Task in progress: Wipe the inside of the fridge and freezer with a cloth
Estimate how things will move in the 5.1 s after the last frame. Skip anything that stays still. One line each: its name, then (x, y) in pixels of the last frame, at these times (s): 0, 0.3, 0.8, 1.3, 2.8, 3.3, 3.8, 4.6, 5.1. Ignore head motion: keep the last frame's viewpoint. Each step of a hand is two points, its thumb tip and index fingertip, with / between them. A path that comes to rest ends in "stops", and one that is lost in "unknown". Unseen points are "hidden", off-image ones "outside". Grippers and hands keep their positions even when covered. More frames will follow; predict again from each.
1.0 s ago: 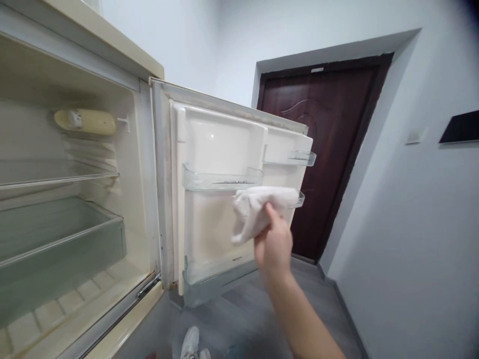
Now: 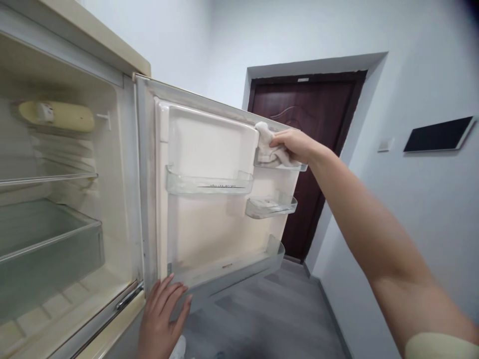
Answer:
white cleaning cloth: (272, 147) (290, 106) (280, 144) (276, 156) hidden (356, 133) (337, 158) (279, 162) (276, 169)
left hand: (186, 300)/(187, 291) (183, 303)/(184, 296) (179, 307)/(180, 300) (180, 308)/(180, 302) stops
right hand: (272, 141)/(272, 141) (294, 119)/(286, 122) (298, 148)/(286, 148) (281, 157)/(273, 160) unknown

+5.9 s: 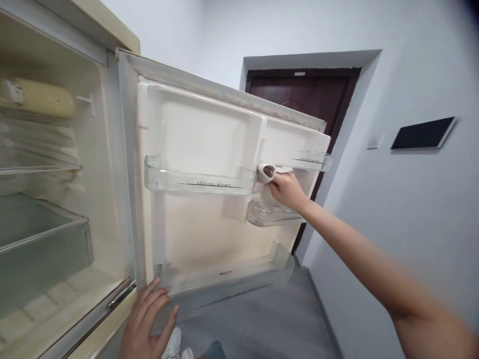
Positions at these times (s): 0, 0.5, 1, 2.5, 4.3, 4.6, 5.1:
white cleaning cloth: (269, 174) (273, 175) (282, 184) hidden hidden (289, 181) (259, 189)
right hand: (271, 180)/(264, 183) (283, 182)/(270, 178) (288, 189)/(287, 183) unknown

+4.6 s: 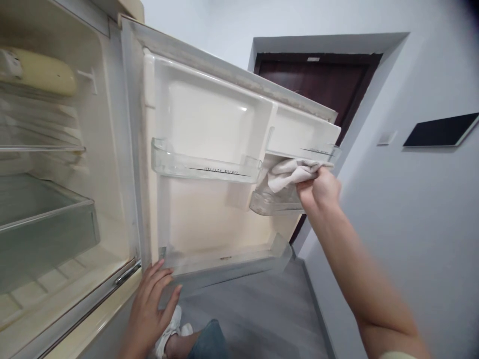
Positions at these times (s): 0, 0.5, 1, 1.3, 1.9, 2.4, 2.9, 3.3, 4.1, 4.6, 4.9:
white cleaning cloth: (295, 173) (263, 179) (266, 182) (267, 183) (358, 199) (299, 190) (255, 199) (292, 209) (272, 213) (250, 214) (239, 220)
right hand: (313, 161)/(315, 164) (268, 160)/(269, 160) unknown

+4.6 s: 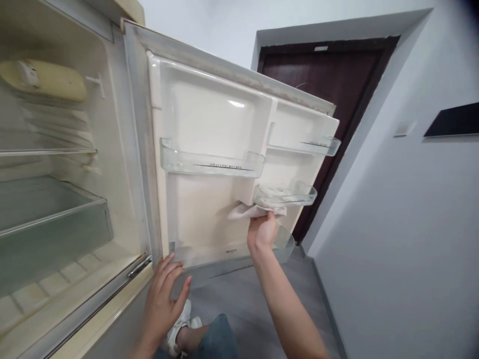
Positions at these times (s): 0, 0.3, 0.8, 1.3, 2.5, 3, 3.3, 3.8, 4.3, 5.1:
white cleaning cloth: (254, 210) (244, 217) (201, 197) (174, 228) (223, 189) (200, 238) (215, 196) (194, 227) (225, 197) (256, 209)
right hand: (265, 208)/(263, 200) (253, 218)/(251, 212) (189, 211)/(187, 202) (167, 226)/(171, 202) (205, 203)/(210, 186) (200, 249)/(187, 247) (209, 217)/(206, 204) (202, 240)/(190, 228) (214, 213)/(218, 198) (235, 226)/(232, 209)

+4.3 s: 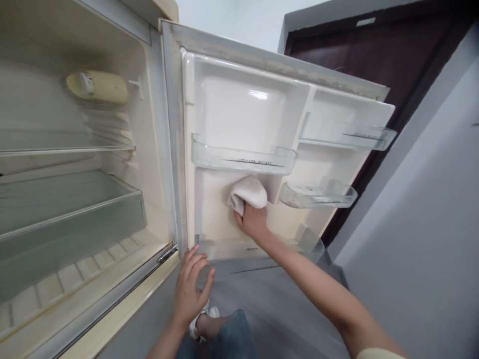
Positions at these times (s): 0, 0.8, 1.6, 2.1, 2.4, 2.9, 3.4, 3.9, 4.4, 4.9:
white cleaning cloth: (248, 193) (287, 206) (227, 187) (237, 229) (256, 210) (269, 219) (285, 217) (300, 212) (299, 220) (266, 224)
right hand: (237, 209)/(241, 194) (262, 223)/(261, 205) (214, 202)/(214, 186) (232, 241)/(221, 241) (253, 223)/(246, 215) (262, 231)/(250, 228) (285, 224)/(279, 223) (306, 215)/(302, 215) (303, 221)/(296, 219) (273, 230)/(259, 228)

